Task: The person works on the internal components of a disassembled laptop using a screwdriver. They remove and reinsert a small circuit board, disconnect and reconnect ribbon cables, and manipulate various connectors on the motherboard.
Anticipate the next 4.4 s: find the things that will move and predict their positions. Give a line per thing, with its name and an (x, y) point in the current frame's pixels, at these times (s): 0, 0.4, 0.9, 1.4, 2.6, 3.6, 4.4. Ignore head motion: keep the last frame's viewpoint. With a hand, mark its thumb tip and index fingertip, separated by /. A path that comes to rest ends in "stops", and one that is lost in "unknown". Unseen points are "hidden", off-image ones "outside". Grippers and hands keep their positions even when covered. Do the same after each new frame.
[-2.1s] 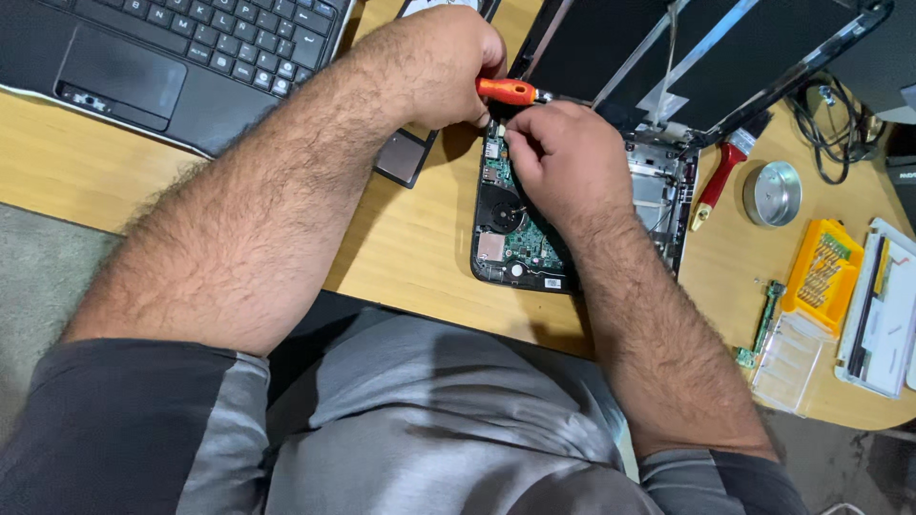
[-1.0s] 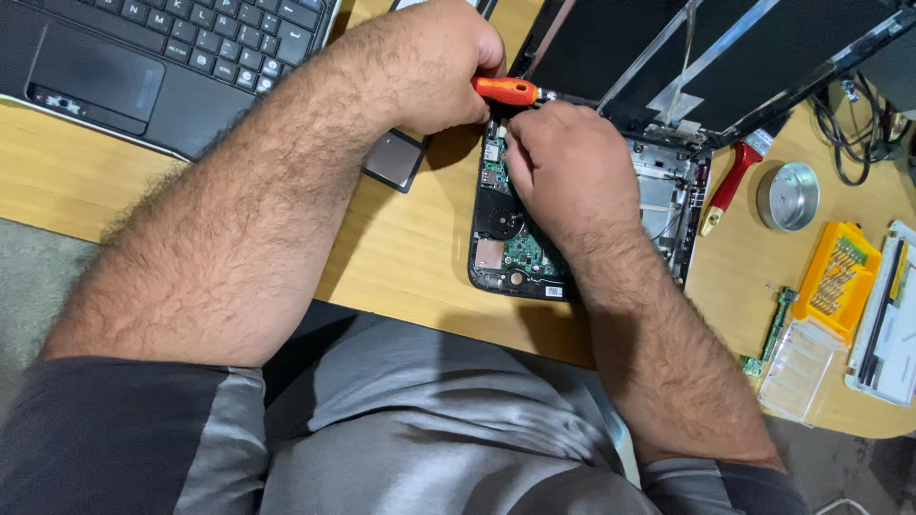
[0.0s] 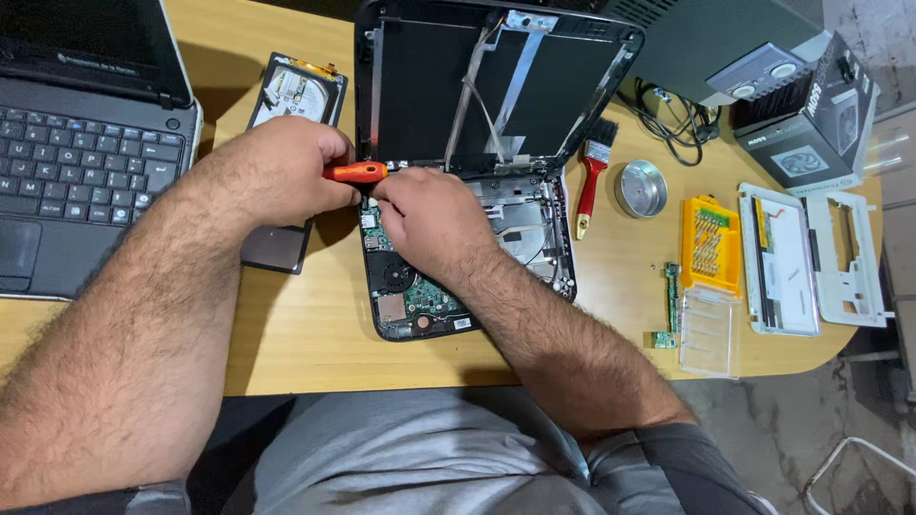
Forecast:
orange-red screwdriver: (358, 172) (325, 168) (292, 171) hidden (208, 157) stops
left hand: (355, 197)/(342, 180) (365, 198)/(301, 187) (329, 200)/(291, 178) (331, 192)/(309, 175) (365, 218)/(367, 201) (365, 208)/(359, 193) (360, 193)/(364, 192)

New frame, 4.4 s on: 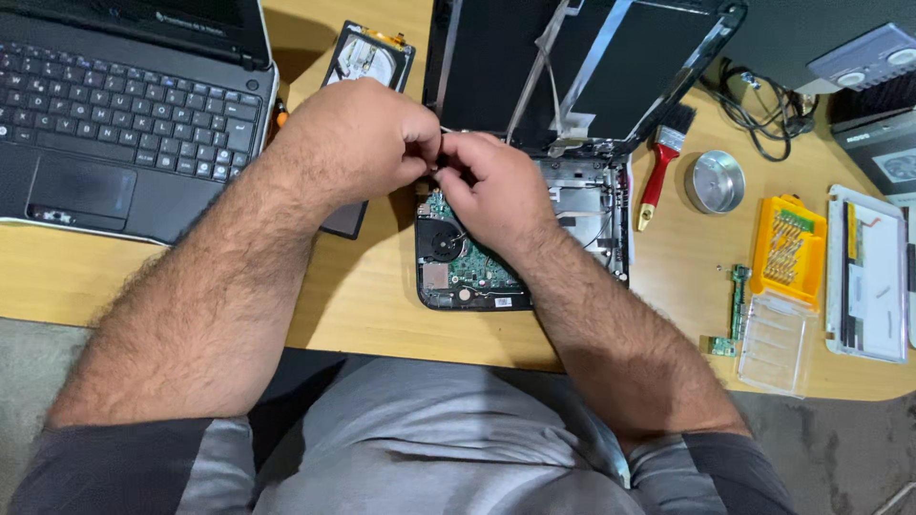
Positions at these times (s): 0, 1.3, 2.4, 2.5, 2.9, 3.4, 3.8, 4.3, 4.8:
left hand: (421, 162)/(424, 162) (407, 155)/(406, 135) (410, 150)/(410, 141) (408, 150)/(410, 140) (410, 149)/(409, 140) (408, 149)/(410, 143) (407, 150)/(412, 142) (407, 148)/(412, 140) (426, 155)/(413, 141)
right hand: (447, 174)/(431, 155) (453, 179)/(450, 160) (440, 176)/(437, 161) (440, 174)/(438, 160) (437, 171)/(434, 160) (436, 171)/(436, 164) stops

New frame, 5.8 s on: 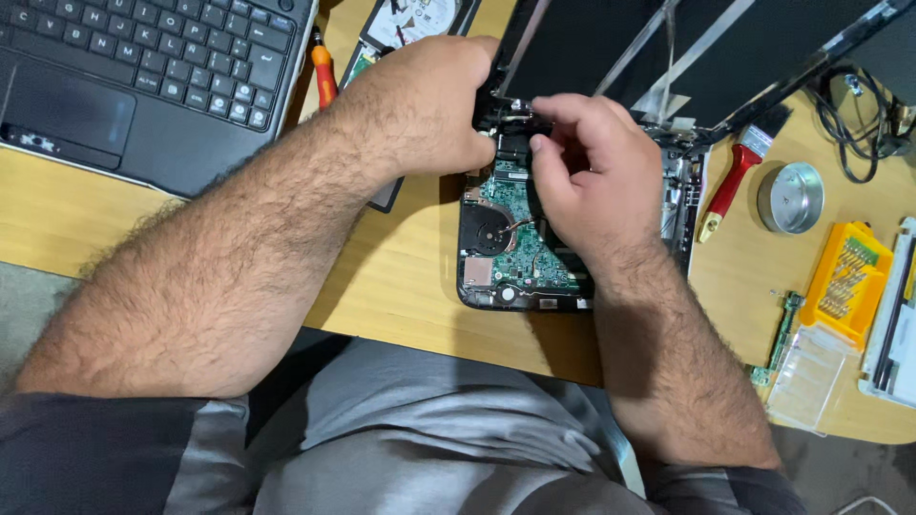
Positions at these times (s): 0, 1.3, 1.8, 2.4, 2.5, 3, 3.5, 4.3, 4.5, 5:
thin laptop cable with white connector: (512, 119) (526, 112) (528, 113) (530, 115) (529, 122) (535, 127) (518, 117) (515, 103) (529, 97) (524, 98)
left hand: (476, 145)/(487, 100) (466, 114)/(476, 103) (501, 115)/(486, 103) (484, 138)/(480, 106) (475, 155)/(477, 101) (497, 149)/(481, 106) (484, 135)/(470, 101) (492, 119)/(488, 82) (488, 101)/(480, 90) (492, 115)/(483, 93)
right hand: (541, 139)/(536, 106) (564, 130)/(577, 119) (543, 129)/(541, 119) (556, 127)/(558, 120) (553, 138)/(555, 137) (558, 138)/(560, 138) (542, 125)/(544, 121) (524, 141)/(525, 107) (538, 132)/(536, 113) (539, 132)/(537, 113)

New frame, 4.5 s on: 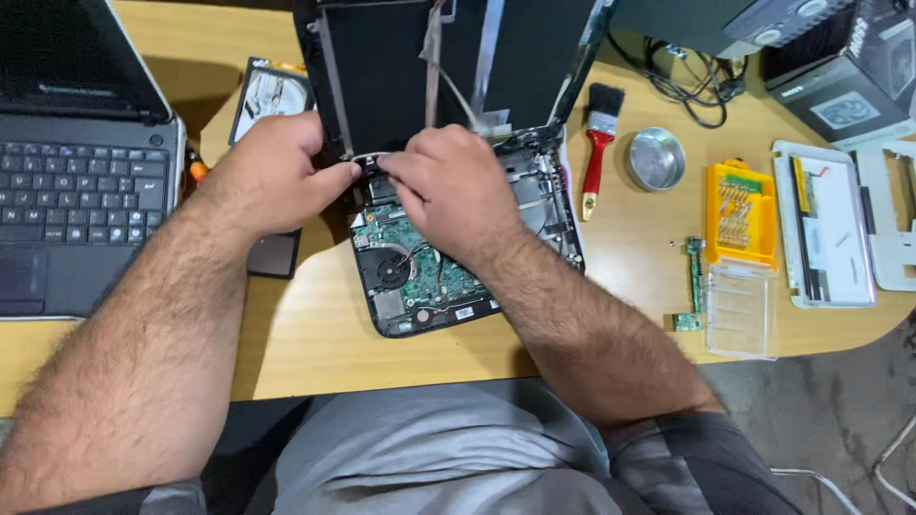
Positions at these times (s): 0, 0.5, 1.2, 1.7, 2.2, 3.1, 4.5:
left hand: (344, 168)/(339, 160) (352, 177)/(342, 161) (354, 176)/(347, 169) (355, 168)/(341, 158) (335, 170)/(320, 154) (338, 164)/(308, 153) (249, 142)/(245, 94)
right hand: (391, 179)/(384, 165) (395, 179)/(390, 164) (402, 177)/(395, 155) (446, 144)/(447, 140) (486, 211)/(487, 207) (458, 211)/(450, 198) (449, 211)/(447, 208)

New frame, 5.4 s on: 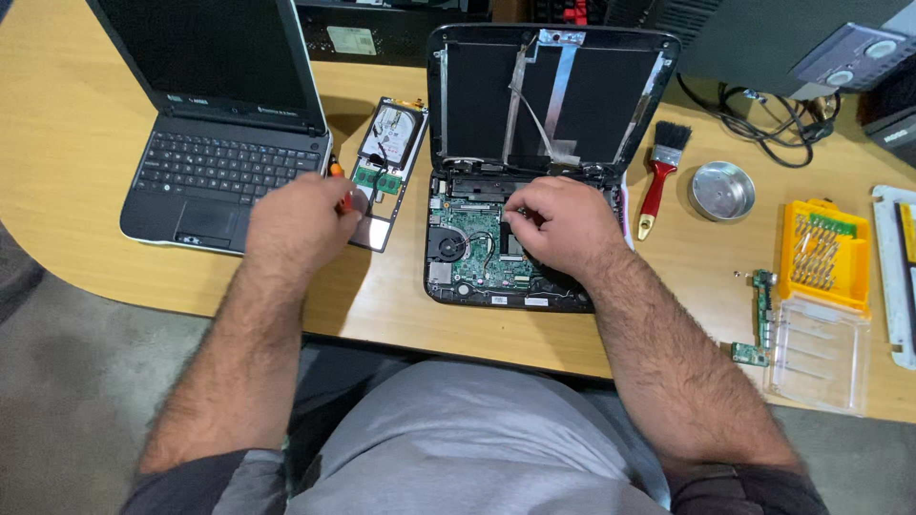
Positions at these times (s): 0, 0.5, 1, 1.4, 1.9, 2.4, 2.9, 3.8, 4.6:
orange-red screwdriver: (339, 186) (349, 180) (499, 247) (601, 182) (565, 209) (621, 200) (578, 211) (583, 260) (599, 239)
left hand: (354, 219)/(355, 190) (361, 205)/(358, 187) (502, 271)/(512, 244) (468, 136)/(472, 129) (507, 207)/(517, 191) (498, 224)/(496, 216) (486, 240)/(491, 235) (484, 226)/(493, 210) (486, 223)/(490, 212)
right hand: (510, 217)/(509, 211) (512, 213)/(509, 203) (492, 241)/(482, 218) (575, 189)/(572, 170) (555, 223)/(537, 212) (638, 198)/(612, 206) (576, 212)/(566, 225) (572, 280)/(570, 262) (568, 254)/(572, 248)

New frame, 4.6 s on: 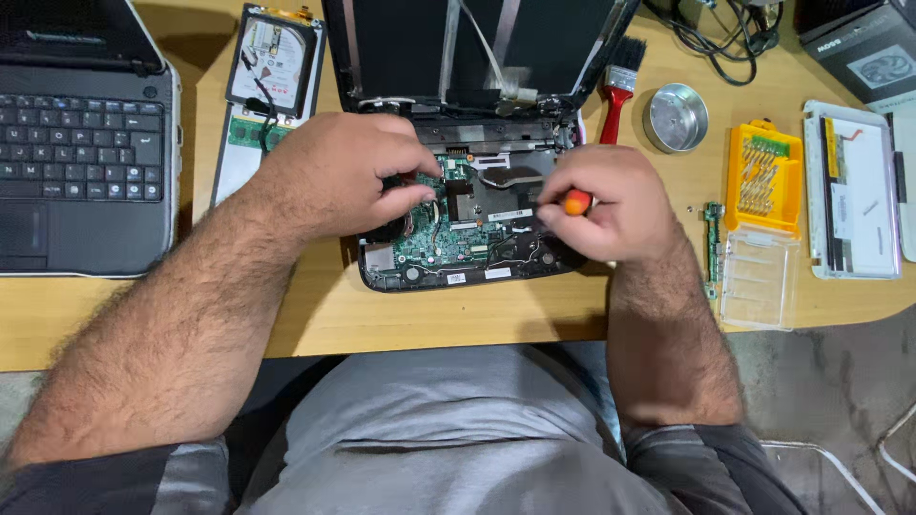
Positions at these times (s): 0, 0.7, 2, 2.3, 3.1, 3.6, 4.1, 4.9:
orange-red screwdriver: (572, 203) (498, 199) (471, 180) (477, 194) hidden hidden outside outside
left hand: (428, 190)/(431, 174) (464, 226)/(468, 201) (459, 190)/(465, 171) (473, 212)/(474, 173) (306, 40)/(304, 22) (304, 39)/(302, 24) (305, 44)/(305, 29) (310, 44)/(309, 32)
right hand: (531, 218)/(535, 211) (490, 211)/(505, 189) (487, 201)/(496, 178) (496, 200)/(484, 182) unknown

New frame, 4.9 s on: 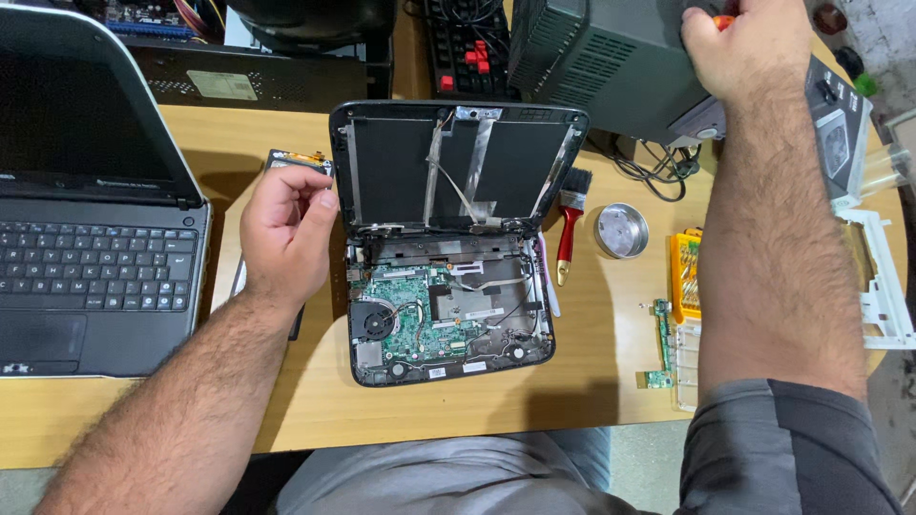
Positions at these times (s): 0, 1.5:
orange-red screwdriver: (723, 21) (718, 338)
right hand: (699, 13)/(722, 8) (684, 312)/(698, 311)

